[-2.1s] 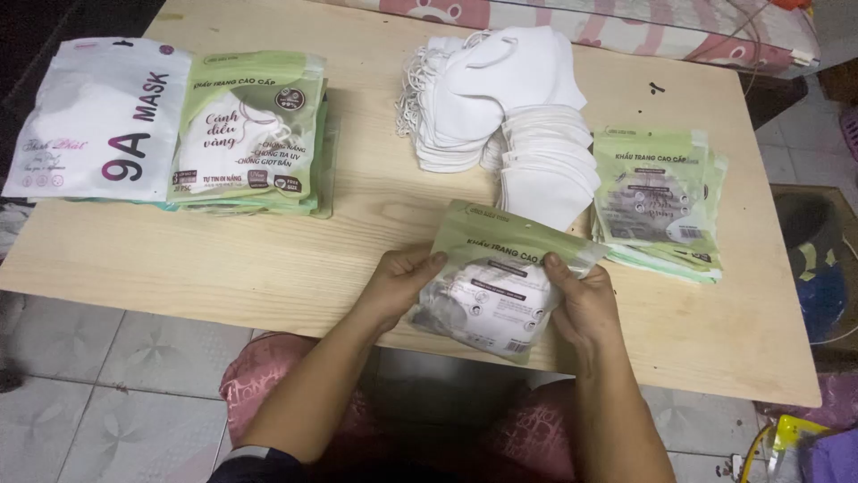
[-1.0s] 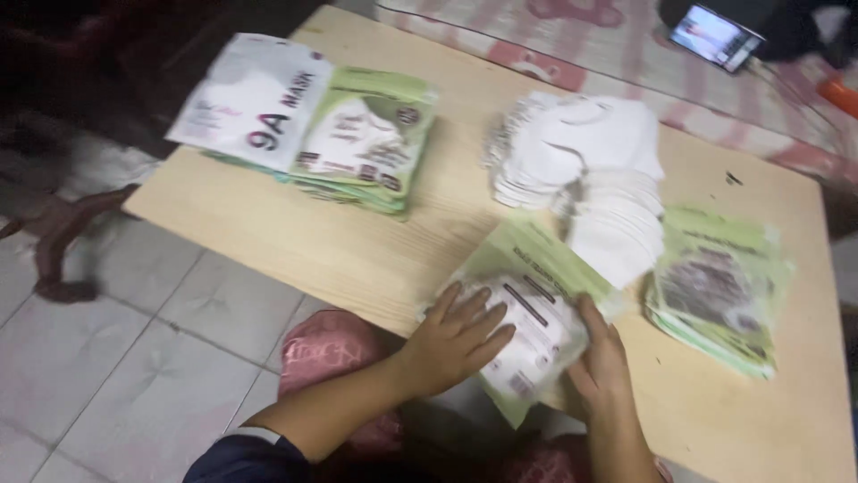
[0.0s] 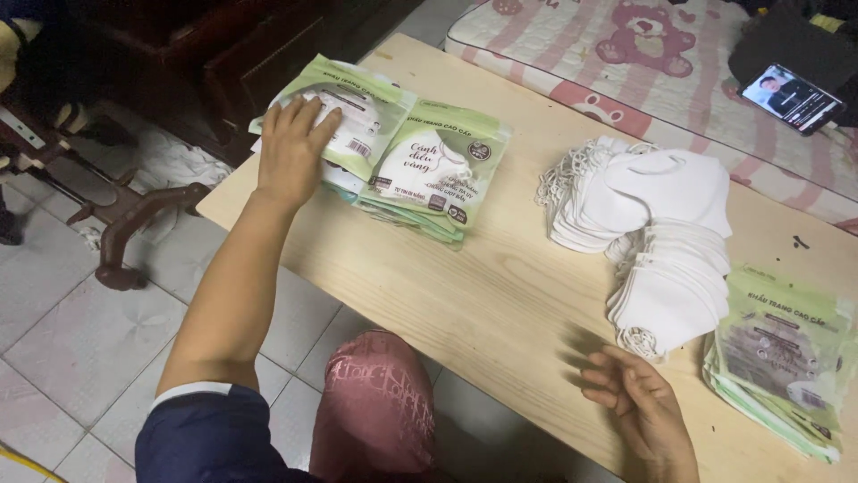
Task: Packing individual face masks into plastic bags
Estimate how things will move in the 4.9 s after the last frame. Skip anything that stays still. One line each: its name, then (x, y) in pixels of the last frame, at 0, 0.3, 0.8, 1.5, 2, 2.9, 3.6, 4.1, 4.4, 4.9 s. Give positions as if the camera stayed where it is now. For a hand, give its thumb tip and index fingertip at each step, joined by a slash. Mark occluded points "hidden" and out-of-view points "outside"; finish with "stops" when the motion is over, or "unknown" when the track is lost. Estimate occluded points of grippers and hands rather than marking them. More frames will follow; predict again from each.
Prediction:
small bunch of white face masks: hidden hidden hidden hidden hidden (586, 346) (572, 341) (560, 326) (571, 335) (577, 343)
white face mask: hidden hidden hidden hidden hidden (675, 305) (648, 312) (635, 342) (590, 343) (582, 344)
left hand: (312, 135)/(336, 112) (305, 170)/(340, 112) (346, 197)/(366, 148) (578, 326)/(583, 311) (562, 316)/(571, 310) (578, 317)/(588, 318) (559, 307)/(570, 314) (552, 296)/(566, 304) (562, 298)/(577, 305) (564, 308)/(577, 318)
right hand: (626, 373)/(606, 349) (625, 372)/(608, 349) (634, 370)/(625, 354) (664, 314)/(695, 291) (680, 310)/(692, 301) (614, 336)/(613, 344) (676, 309)/(689, 305) (660, 325)/(669, 316) (612, 335)/(616, 332) (598, 331)/(602, 329)

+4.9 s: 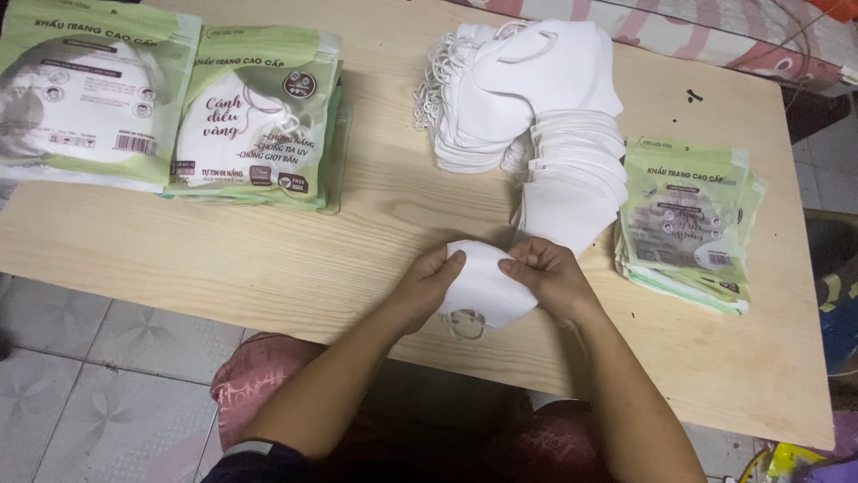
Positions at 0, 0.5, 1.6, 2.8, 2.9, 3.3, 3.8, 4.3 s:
small bunch of white face masks: (483, 284) (480, 283) (464, 270) (464, 270) (459, 274) (477, 280) stops
white face mask: (563, 219) (551, 221) (564, 242) hidden hidden hidden hidden hidden
white face mask: hidden hidden hidden (533, 249) (508, 265) (487, 277) (490, 279) (483, 282)
left hand: (459, 253)/(477, 257) (454, 249)/(471, 250) (441, 241)/(456, 241) (439, 237)/(457, 238) (442, 236)/(459, 234) (450, 240)/(470, 243) (448, 233)/(471, 246) (454, 240)/(472, 254)
right hand: (502, 264)/(507, 259) (569, 228)/(594, 200) (586, 238)/(600, 221) (556, 244)/(558, 236) (521, 254)/(527, 246) (499, 268)/(506, 262) (506, 270)/(512, 263) (568, 216)/(583, 198)

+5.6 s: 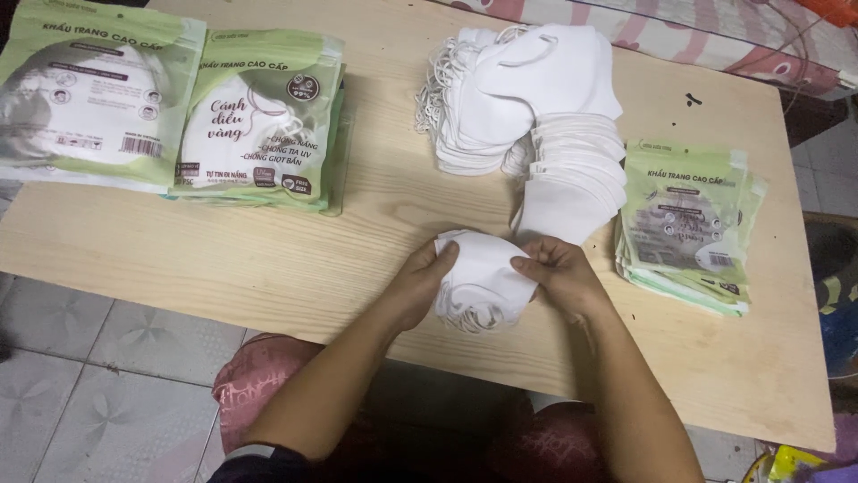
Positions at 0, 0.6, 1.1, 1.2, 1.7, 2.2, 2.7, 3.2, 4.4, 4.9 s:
small bunch of white face masks: (480, 278) (480, 279) (478, 278) (478, 278) (466, 272) (479, 277) (477, 279) (462, 275) (482, 277) (483, 282)
white face mask: (558, 215) (549, 216) (555, 219) (556, 219) (516, 267) (484, 276) hidden hidden hidden hidden
white face mask: hidden hidden hidden hidden hidden hidden (536, 225) (534, 263) hidden hidden
right hand: (511, 262)/(516, 259) (570, 228)/(599, 198) (588, 219)/(597, 213) (598, 219)/(600, 211) (537, 253)/(540, 241) (533, 231)/(539, 221) (563, 231)/(577, 224) (561, 240)/(564, 224) (519, 253)/(519, 249) (572, 225)/(592, 198)

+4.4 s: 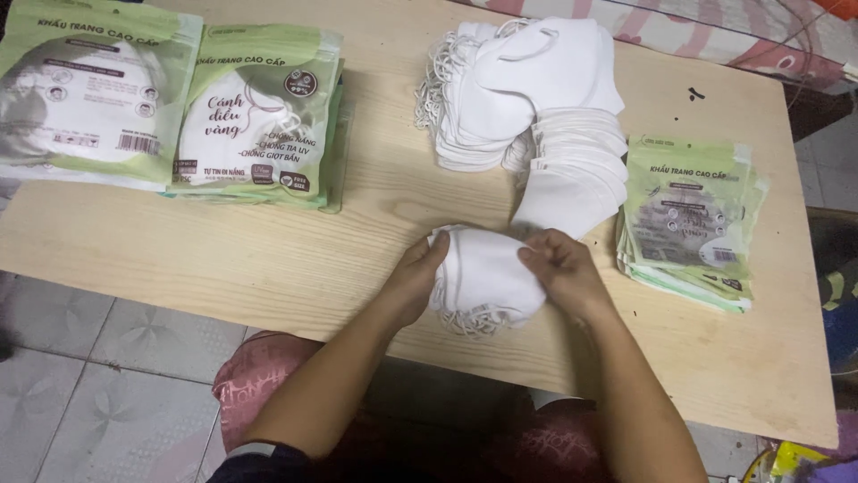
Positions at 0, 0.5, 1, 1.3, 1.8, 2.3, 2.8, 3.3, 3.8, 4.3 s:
white face mask: hidden (548, 210) (539, 215) (533, 226) (519, 261) (486, 273) hidden hidden hidden hidden
white face mask: hidden hidden hidden hidden hidden (568, 197) (546, 214) (551, 211) (567, 214) (501, 272)
left hand: (446, 227)/(463, 230) (465, 246)/(470, 239) (459, 244)/(463, 234) (457, 245)/(463, 237) (451, 236)/(459, 231) (457, 243)/(459, 231) (456, 244)/(459, 232) (459, 244)/(461, 230) (455, 243)/(455, 229) (451, 233)/(459, 227)
right hand: (520, 251)/(520, 247) (573, 222)/(594, 195) (560, 227)/(583, 202) (562, 227)/(574, 218) (533, 237)/(537, 229) (522, 233)/(526, 228) (575, 221)/(601, 195) (594, 215)/(594, 209) (618, 213)/(628, 205) (532, 254)/(532, 238)

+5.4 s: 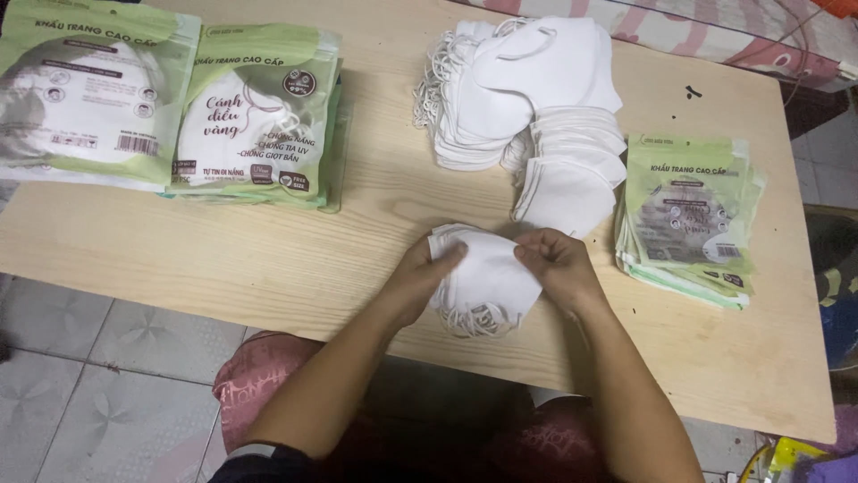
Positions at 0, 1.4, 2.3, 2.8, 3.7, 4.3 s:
white face mask: (566, 199) (557, 215) (485, 273) hidden hidden hidden
white face mask: hidden hidden (554, 200) (562, 207) (485, 271) hidden
left hand: (465, 245)/(461, 223) (464, 253)/(469, 241) (459, 248)/(467, 246) (457, 245)/(467, 247) (454, 240)/(465, 249) (440, 234)/(447, 225)
right hand: (516, 253)/(516, 243) (567, 226)/(576, 214) (565, 221)/(606, 182) (591, 209)/(605, 201) (557, 214)/(578, 195) (574, 222)/(592, 206)

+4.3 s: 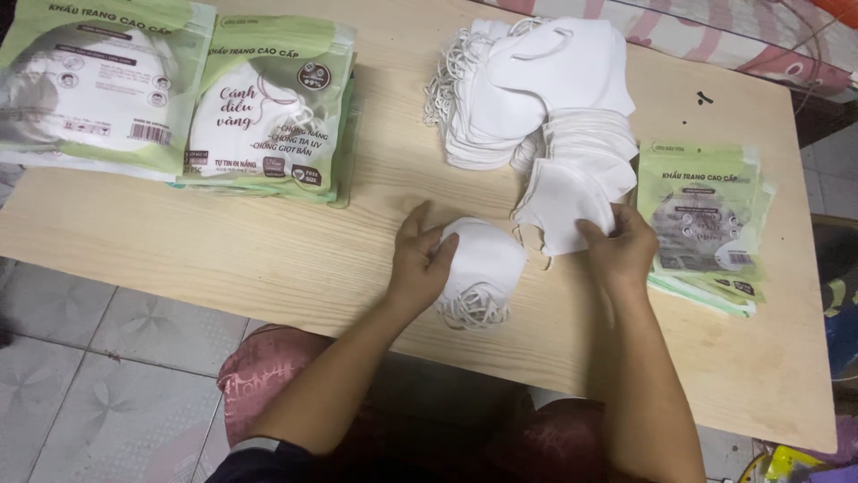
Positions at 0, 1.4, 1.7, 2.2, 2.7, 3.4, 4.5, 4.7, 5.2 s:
white face mask: hidden (545, 252) (509, 257) (500, 267) hidden hidden hidden hidden hidden
white face mask: hidden hidden (561, 194) (561, 194) (560, 201) (489, 270) hidden hidden hidden
white face mask: hidden hidden hidden hidden hidden (582, 181) (561, 225) (526, 256) (495, 271)
left hand: (451, 232)/(458, 223) (446, 224)/(467, 229) (449, 222)/(470, 227) (461, 232)/(477, 233) (455, 242)/(466, 240) (455, 237)/(466, 233) (465, 263)/(472, 245) (453, 224)/(470, 231) (459, 239)/(466, 239)
right hand: (583, 224)/(602, 209) (569, 247)/(569, 233) (536, 256)/(534, 243) (559, 221)/(576, 208) (585, 210)/(593, 202) (509, 262)/(517, 262) (589, 213)/(601, 207) (556, 249)/(559, 233) (533, 247)/(529, 245)

